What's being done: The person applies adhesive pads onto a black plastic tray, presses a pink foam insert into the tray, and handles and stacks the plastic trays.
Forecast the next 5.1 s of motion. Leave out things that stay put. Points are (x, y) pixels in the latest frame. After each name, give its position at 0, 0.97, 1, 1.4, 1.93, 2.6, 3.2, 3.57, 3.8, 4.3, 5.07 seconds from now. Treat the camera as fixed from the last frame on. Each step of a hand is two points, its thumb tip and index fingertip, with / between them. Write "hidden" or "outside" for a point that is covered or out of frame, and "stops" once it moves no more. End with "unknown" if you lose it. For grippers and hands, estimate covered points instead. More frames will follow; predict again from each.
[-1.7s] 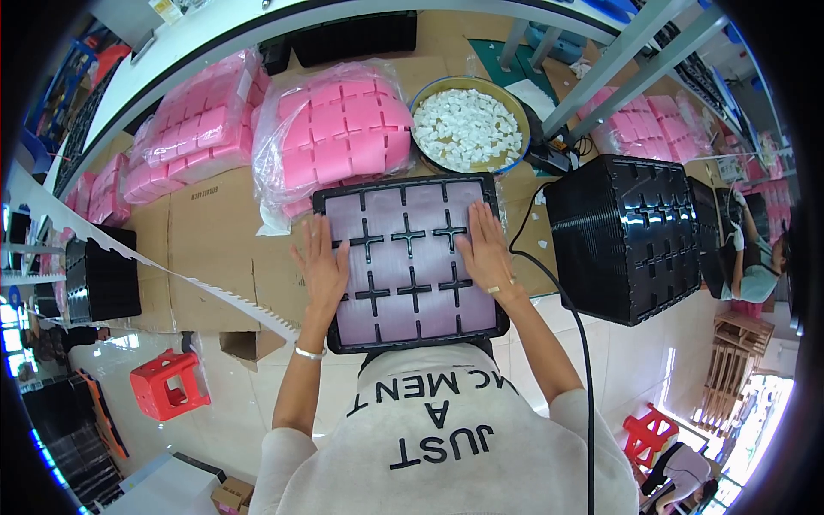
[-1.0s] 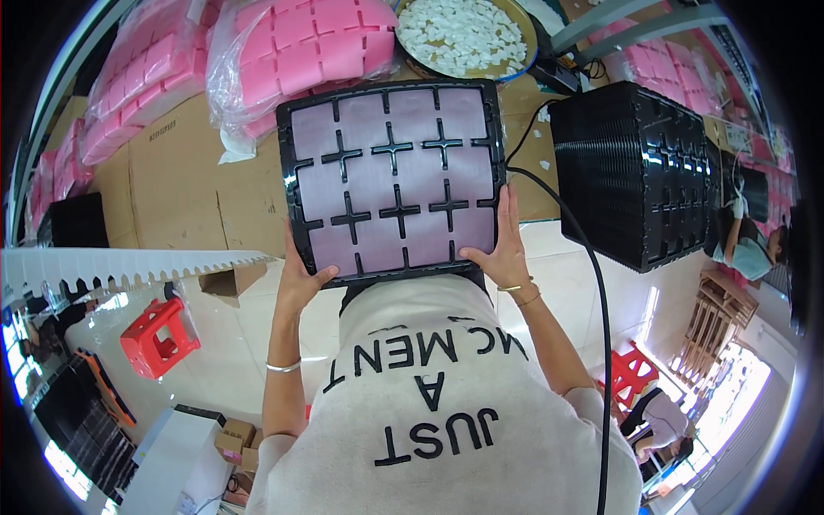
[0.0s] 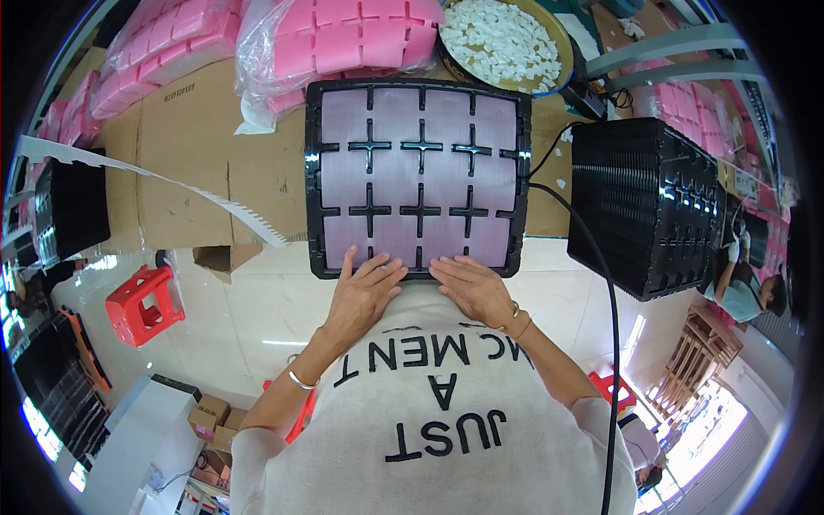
black plastic tray with white pads: hidden hidden hidden hidden hidden hidden hidden hidden (780, 198) (763, 193) outside
left hand: (395, 292)/(402, 269) (334, 263)/(305, 226) (327, 267)/(302, 231) (305, 252)/(293, 235) (311, 280)/(307, 273) (302, 257)/(302, 247) (368, 164)/(376, 158) (514, 146)/(525, 137) (506, 51)/(522, 52) unknown
right hand: (446, 287)/(436, 269) (520, 260)/(519, 247) (524, 263)/(522, 255) (754, 143)/(756, 136) unknown

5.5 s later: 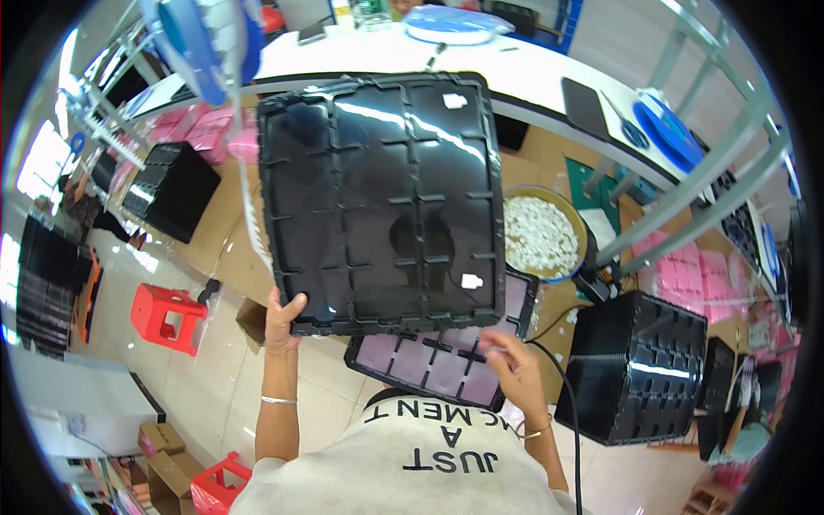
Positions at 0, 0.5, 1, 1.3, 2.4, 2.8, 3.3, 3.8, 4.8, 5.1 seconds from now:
black plastic tray with white pads: (384, 206) (383, 238) (381, 253) (380, 256) (388, 271) (375, 294) (373, 309) (365, 313) (362, 312) (364, 305)
white strip of adhesive pads: (250, 206) (250, 206) (250, 206) (250, 206) (250, 206) (250, 206) (250, 206) (250, 206) (274, 228) (275, 227)
left hand: (303, 296)/(294, 270) (306, 326)/(301, 299) (293, 327)/(305, 309) (281, 322)/(309, 308) (282, 307)/(306, 290) (264, 270)/(266, 243) (282, 274)/(253, 248) (278, 283)/(259, 260) (271, 291)/(265, 269) (267, 283)/(262, 263)
right hand: (491, 353)/(488, 337) (477, 309)/(484, 289) (469, 322)/(482, 294) (473, 322)/(485, 294) (479, 331)/(488, 308) (473, 341)/(479, 317) (462, 339)/(466, 319) (458, 332)/(458, 316) (446, 341)/(453, 318) (451, 338)/(454, 313)

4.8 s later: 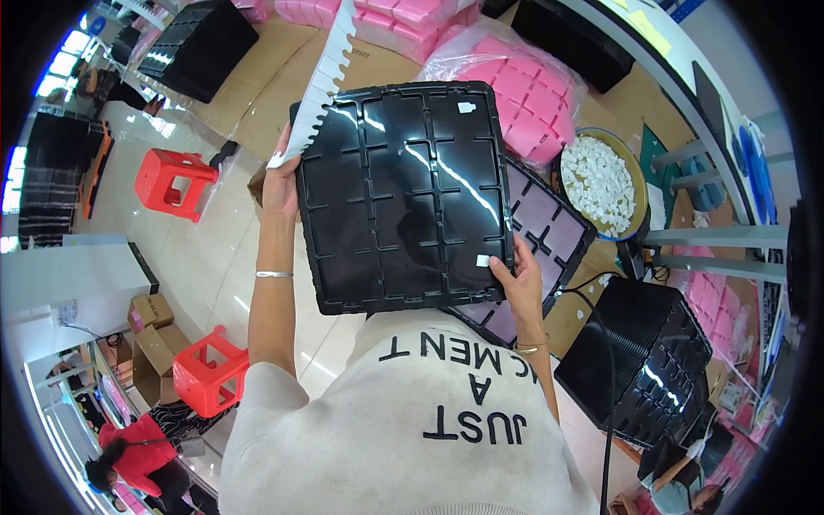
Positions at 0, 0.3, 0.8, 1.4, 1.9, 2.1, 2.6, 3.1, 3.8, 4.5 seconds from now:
black plastic tray with white pads: (404, 197) (408, 190) (404, 186) (409, 190) (418, 180) (417, 180) (420, 181) (417, 172) (391, 150) (302, 121)
white strip of adhesive pads: (323, 80) (330, 75) (303, 49) (321, 64) (304, 84) (305, 92) (304, 94) (363, 60) (382, 73) (324, 57)
left hand: (299, 154)/(296, 129) (295, 145)/(293, 122) (298, 141)/(296, 117) (302, 145)/(307, 135) (308, 147)/(307, 129) (306, 152)/(305, 137) (308, 152)/(305, 139) (305, 151)/(292, 127) (262, 148)/(251, 125) (173, 185)/(155, 153)
right hand: (492, 257)/(503, 232) (495, 255)/(505, 227) (512, 244)/(511, 225) (498, 250)/(511, 225) (530, 228)/(537, 205) (529, 219)/(540, 196) (533, 212)/(538, 192) (532, 215)/(538, 196) (513, 199)/(515, 182) (476, 195)/(469, 178)

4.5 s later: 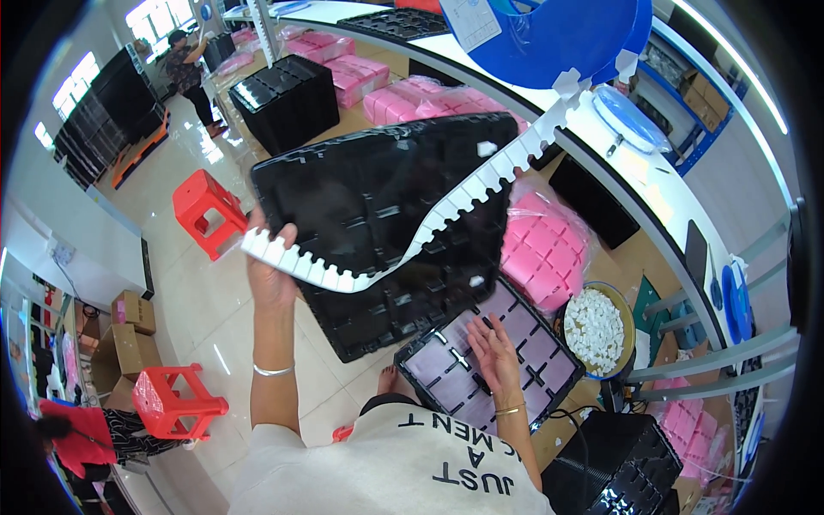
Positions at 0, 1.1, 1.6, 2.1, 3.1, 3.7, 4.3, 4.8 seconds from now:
black plastic tray with pink foam insert: (485, 360) (485, 360) (485, 360) (485, 360) (492, 365) (469, 320) (260, 298) (316, 206)
black plastic tray with white pads: (384, 232) (359, 264) (371, 256) stops
white strip of adhesive pads: (451, 206) (487, 259) (497, 249) (464, 225) (454, 252) (454, 252) (454, 252) (526, 257)
left hand: (275, 234)/(262, 195) (371, 324)/(393, 320) (348, 304)/(354, 288) (339, 289)/(323, 264) (437, 335)/(438, 309) (349, 301)/(354, 273) (196, 305)/(195, 286) (310, 233)/(317, 209)
right hand: (494, 331)/(490, 316) (434, 330)/(423, 322) (429, 348)/(420, 342) (483, 364)/(476, 355) (549, 405)/(559, 400) (562, 377)/(563, 367) (399, 371)/(391, 335) (406, 351)/(399, 337)

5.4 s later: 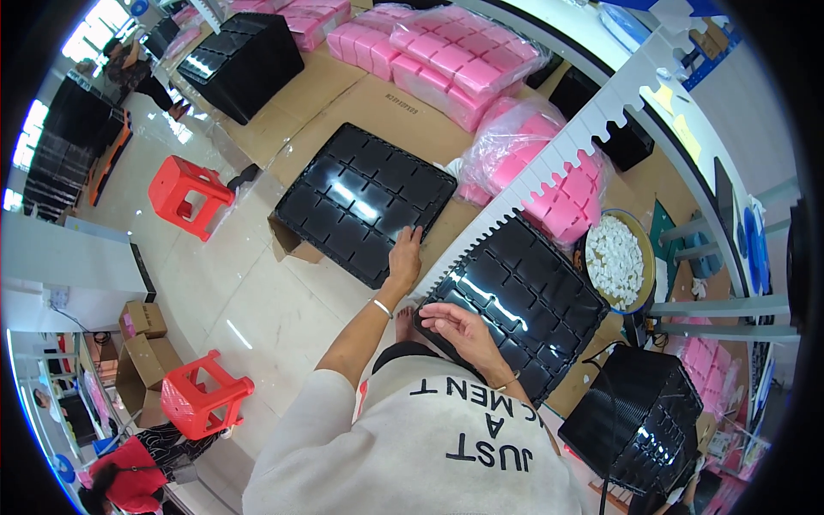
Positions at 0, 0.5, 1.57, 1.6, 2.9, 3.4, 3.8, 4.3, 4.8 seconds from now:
white strip of adhesive pads: (541, 174) (553, 183) (475, 194) (468, 184) (337, 148) (319, 175) (340, 172) (485, 172) (498, 145)
small white adhesive pad: hidden hidden (422, 314) (422, 308) (499, 260) (510, 237) (507, 233) (505, 229) (494, 204)
left hand: (412, 250)/(419, 229) (425, 246)/(430, 227) (417, 294)/(417, 293) (418, 295)/(419, 293) (392, 321)/(386, 327) (383, 338)/(379, 340) (393, 333)/(386, 338) (395, 323)/(388, 323) (390, 303)/(387, 308)
right hand: (437, 322)/(427, 310) (436, 322)/(427, 311) (434, 306)/(432, 301) (431, 307)/(429, 303) (508, 258)/(509, 258) (515, 236)/(518, 235) (510, 228)/(515, 228) (511, 225)/(515, 224) (492, 222)/(498, 221)

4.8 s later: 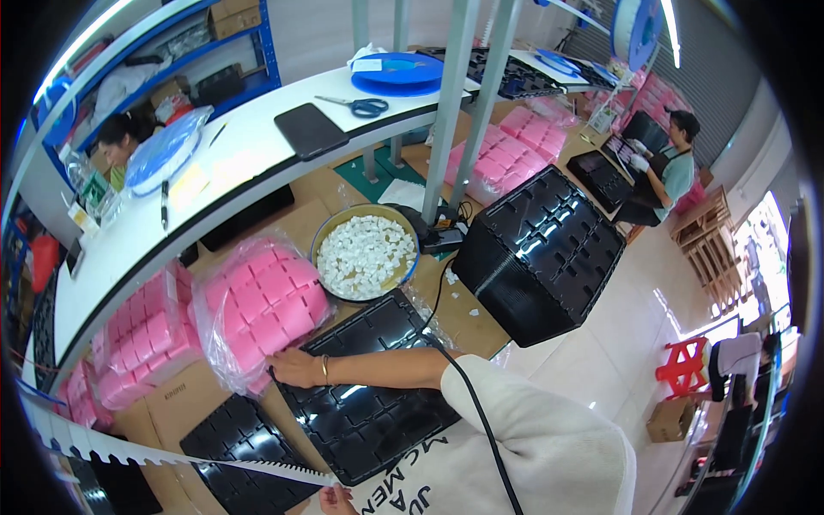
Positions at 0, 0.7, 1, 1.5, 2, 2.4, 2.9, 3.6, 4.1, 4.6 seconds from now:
black plastic tray with pink foam insert: (247, 457) (247, 457) (247, 457) (244, 468) (245, 470) (240, 479) outside outside outside outside
small white adhesive pad: (270, 370) (269, 372) (268, 373) (267, 376) (291, 370) (303, 357) (321, 352) (231, 404) stops
left hand: (336, 485)/(341, 488) (301, 488)/(306, 484) (296, 489)/(300, 487) (292, 496)/(297, 498) (300, 498)/(287, 490) outside/(279, 508) outside outside outside outside
right hand: (285, 378)/(286, 370) (280, 381)/(269, 369) (276, 382)/(268, 372) (275, 374)/(272, 368) (297, 363)/(289, 359) (307, 350)/(305, 348) (323, 348)/(322, 347) (227, 398)/(226, 396) (220, 395)/(219, 393) (222, 401)/(220, 397)

